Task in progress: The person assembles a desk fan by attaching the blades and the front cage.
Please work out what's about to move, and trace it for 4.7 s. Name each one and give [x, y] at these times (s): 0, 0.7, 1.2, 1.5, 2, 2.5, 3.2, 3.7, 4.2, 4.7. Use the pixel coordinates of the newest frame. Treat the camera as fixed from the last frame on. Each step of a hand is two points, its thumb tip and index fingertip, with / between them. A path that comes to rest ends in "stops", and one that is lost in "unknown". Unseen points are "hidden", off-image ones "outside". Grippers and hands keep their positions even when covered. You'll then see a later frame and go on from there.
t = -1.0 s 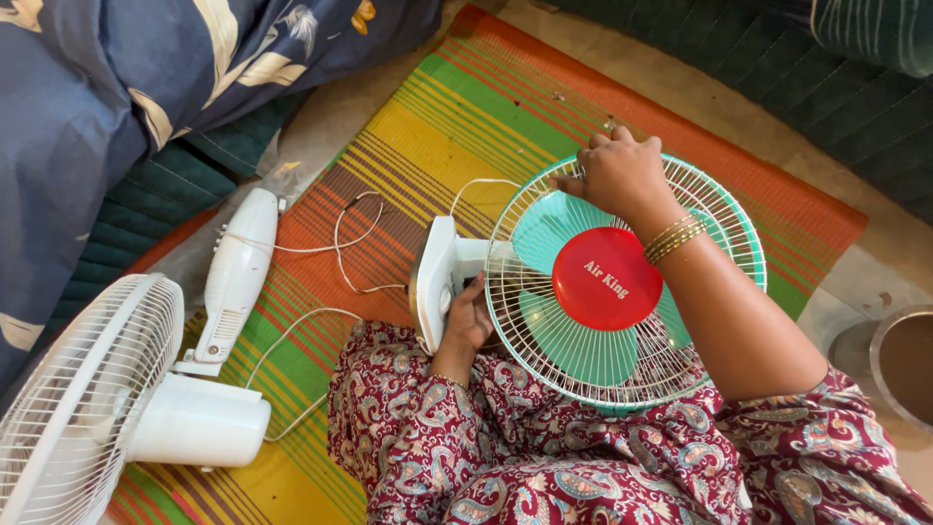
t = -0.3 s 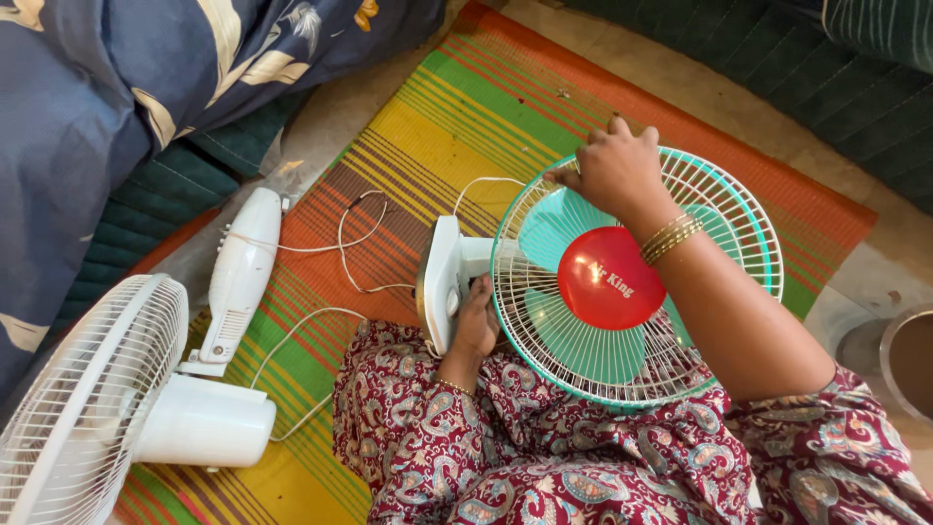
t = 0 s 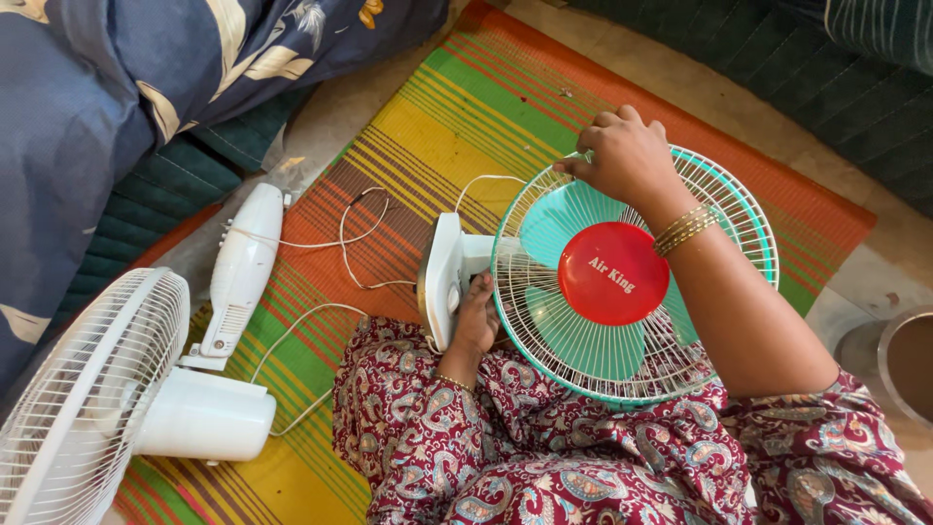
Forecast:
right hand: [558, 170]/[585, 153] [556, 156]/[599, 149] [558, 163]/[599, 160] [558, 150]/[596, 142] [640, 124]/[676, 134] [651, 124]/[679, 152] [747, 174]/[741, 195] [745, 196]/[727, 209] [742, 198]/[731, 216] [736, 201]/[724, 200]

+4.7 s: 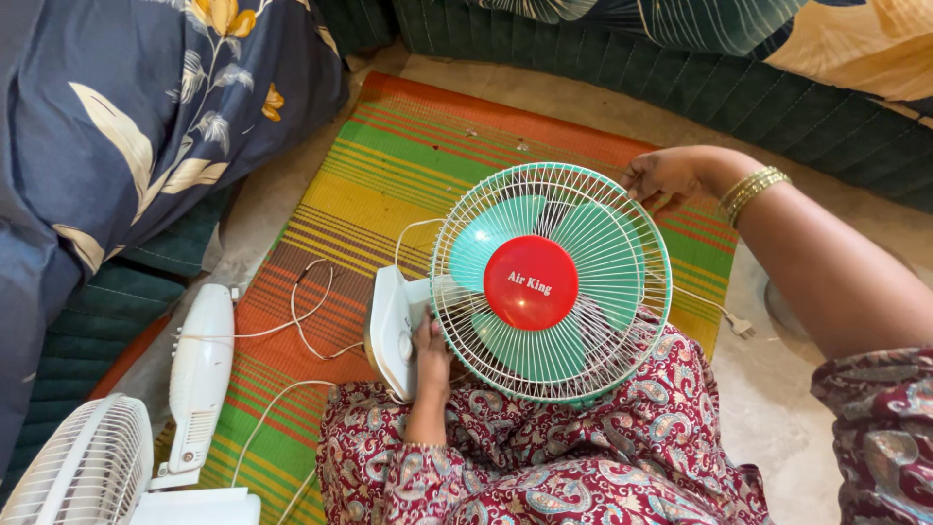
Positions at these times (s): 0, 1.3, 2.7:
left hand: [432, 319]/[428, 307] [553, 183]/[565, 174] [553, 163]/[545, 168]
right hand: [631, 198]/[622, 199] [611, 196]/[620, 203] [599, 178]/[615, 189]

